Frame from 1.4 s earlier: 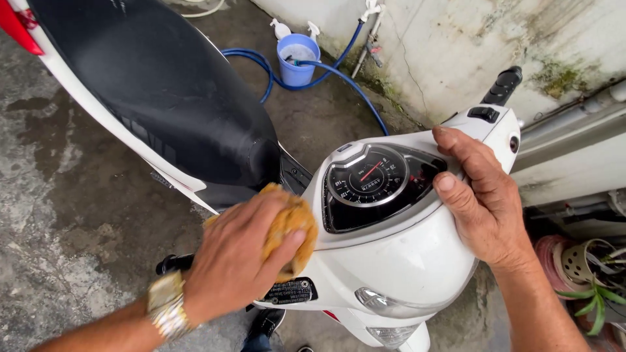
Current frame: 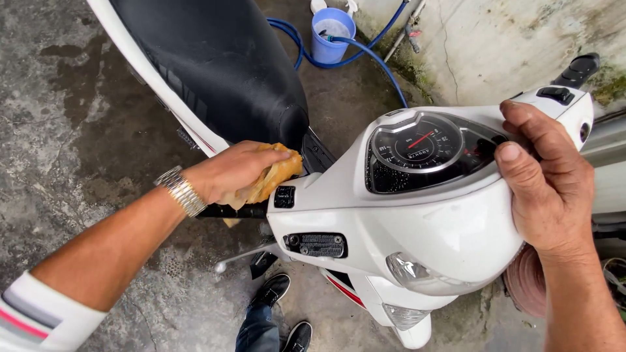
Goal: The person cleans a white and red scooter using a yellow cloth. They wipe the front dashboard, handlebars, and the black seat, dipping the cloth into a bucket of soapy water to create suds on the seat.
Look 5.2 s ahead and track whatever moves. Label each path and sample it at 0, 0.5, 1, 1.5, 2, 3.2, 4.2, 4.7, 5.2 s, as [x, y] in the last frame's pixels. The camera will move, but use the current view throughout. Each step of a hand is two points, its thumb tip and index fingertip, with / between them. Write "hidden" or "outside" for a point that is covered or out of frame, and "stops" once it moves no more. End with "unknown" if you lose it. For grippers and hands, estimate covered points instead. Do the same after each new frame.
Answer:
yellow cloth: [266, 176] [342, 143] [304, 159] [320, 194] [350, 236] [355, 259] [447, 219] [487, 167] [510, 98]
left hand: [293, 152]/[289, 173] [360, 119]/[349, 131] [318, 148]/[317, 159] [334, 209]/[342, 184] [386, 265]/[395, 264] [388, 298]/[402, 285] [481, 247]/[493, 222] [550, 174]/[508, 152] [546, 84]/[512, 82]
right hand: [506, 147]/[509, 113] [500, 154]/[510, 115] [501, 148]/[505, 116] [498, 146]/[505, 114] [501, 141]/[507, 112] [503, 141]/[514, 111] [571, 143]/[525, 111] [601, 172]/outside [588, 155]/outside

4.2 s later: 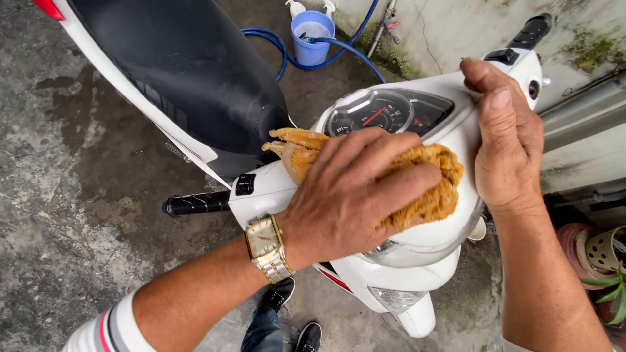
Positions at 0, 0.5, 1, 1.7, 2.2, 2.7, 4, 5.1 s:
yellow cloth: [391, 181] [428, 127] [464, 64] [330, 162] [455, 76] [548, 27] [477, 66] [533, 50]
left hand: [425, 204]/[433, 177] [483, 124]/[448, 110] [493, 44]/[466, 49] [342, 168]/[337, 147] [487, 73]/[479, 58] [573, 15]/[553, 17] [495, 38]/[488, 51] [519, 144]/[467, 50]
right hand: [500, 91]/[468, 71] [533, 116]/[585, 54] [522, 101]/[573, 48] [453, 99]/[451, 82] [490, 81]/[545, 79] [477, 81]/[566, 68] [466, 97]/[606, 30] [543, 28]/[532, 30]

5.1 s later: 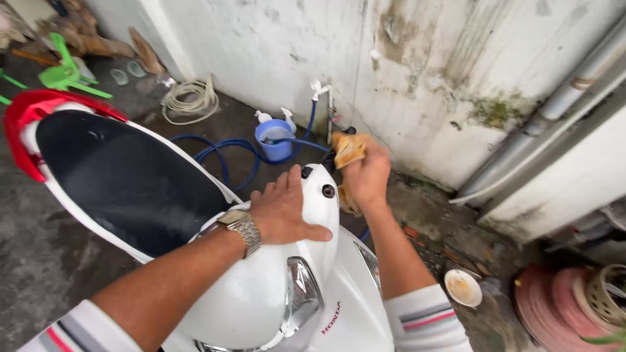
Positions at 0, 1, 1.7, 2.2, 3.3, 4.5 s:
yellow cloth: [348, 156] [323, 224] [301, 260] [325, 170] [350, 198] [333, 299]
left hand: [336, 236]/[294, 167] [314, 246]/[292, 163] [302, 160]/[300, 168] [296, 157]/[318, 164] [329, 172]/[304, 159] [318, 183]/[298, 159]
right hand: [343, 144]/[345, 143] [333, 242]/[321, 216] [295, 274]/[296, 255] [323, 183]/[325, 160] [342, 208]/[361, 189] [305, 324]/[320, 278]

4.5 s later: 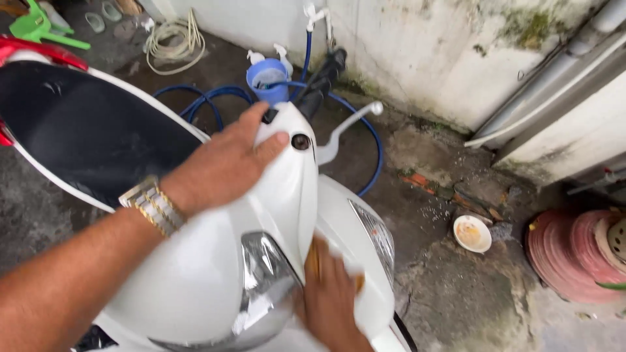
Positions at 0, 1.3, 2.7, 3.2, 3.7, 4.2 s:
yellow cloth: [328, 264] [282, 135] [215, 200] [237, 210] [176, 189] [128, 138]
left hand: [286, 132]/[267, 102] [106, 299]/[147, 216] [80, 316]/[153, 231] [15, 233]/[82, 213] [31, 181]/[116, 163] [104, 101]/[136, 106]
right hand: [298, 289]/[312, 242] [281, 149]/[282, 123] [212, 222]/[218, 189] [228, 237]/[242, 195] [161, 195]/[191, 181] [125, 139]/[136, 130]

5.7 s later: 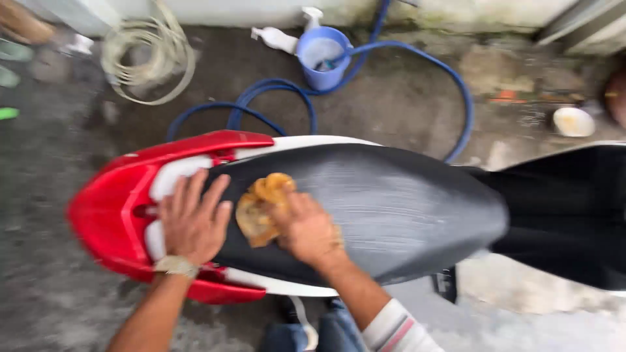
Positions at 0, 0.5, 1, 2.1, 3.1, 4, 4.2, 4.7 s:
yellow cloth: [266, 207] [370, 181] [330, 201] [241, 189] [270, 211] [262, 194] [306, 206] [378, 194]
left hand: [226, 202]/[225, 176] [223, 209]/[222, 187] [208, 213]/[203, 182] [184, 176]/[179, 152] [215, 165]/[253, 138] [231, 167]/[262, 146] [265, 188]/[303, 183] [366, 197]/[401, 196]
right hand: [279, 232]/[268, 209] [364, 180]/[347, 196] [325, 203]/[335, 189] [223, 188]/[256, 188] [250, 211]/[271, 212] [251, 193]/[277, 197] [306, 206]/[329, 224] [358, 231]/[371, 262]

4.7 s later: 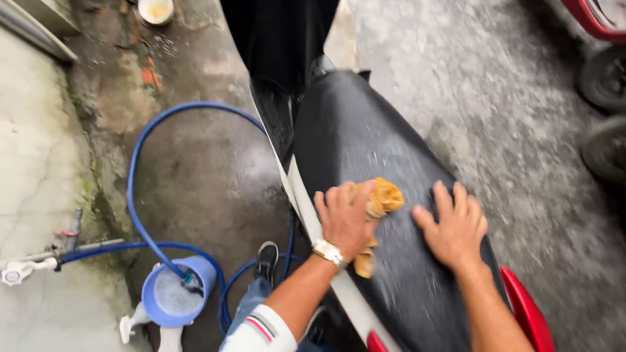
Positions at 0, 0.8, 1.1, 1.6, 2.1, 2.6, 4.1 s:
yellow cloth: [377, 205] [362, 158] [352, 113] [354, 176] [354, 145] [342, 132] [338, 116]
left hand: [381, 215]/[371, 183] [372, 175]/[368, 151] [362, 125]/[352, 106] [367, 191]/[364, 173] [364, 159]/[363, 136] [355, 147]/[351, 125] [352, 126]/[335, 101]
right hand: [419, 211]/[438, 187] [412, 218]/[433, 193] [411, 219]/[431, 196] [394, 196]/[431, 174] [380, 166]/[414, 151] [382, 161]/[405, 151] [372, 167]/[389, 142]

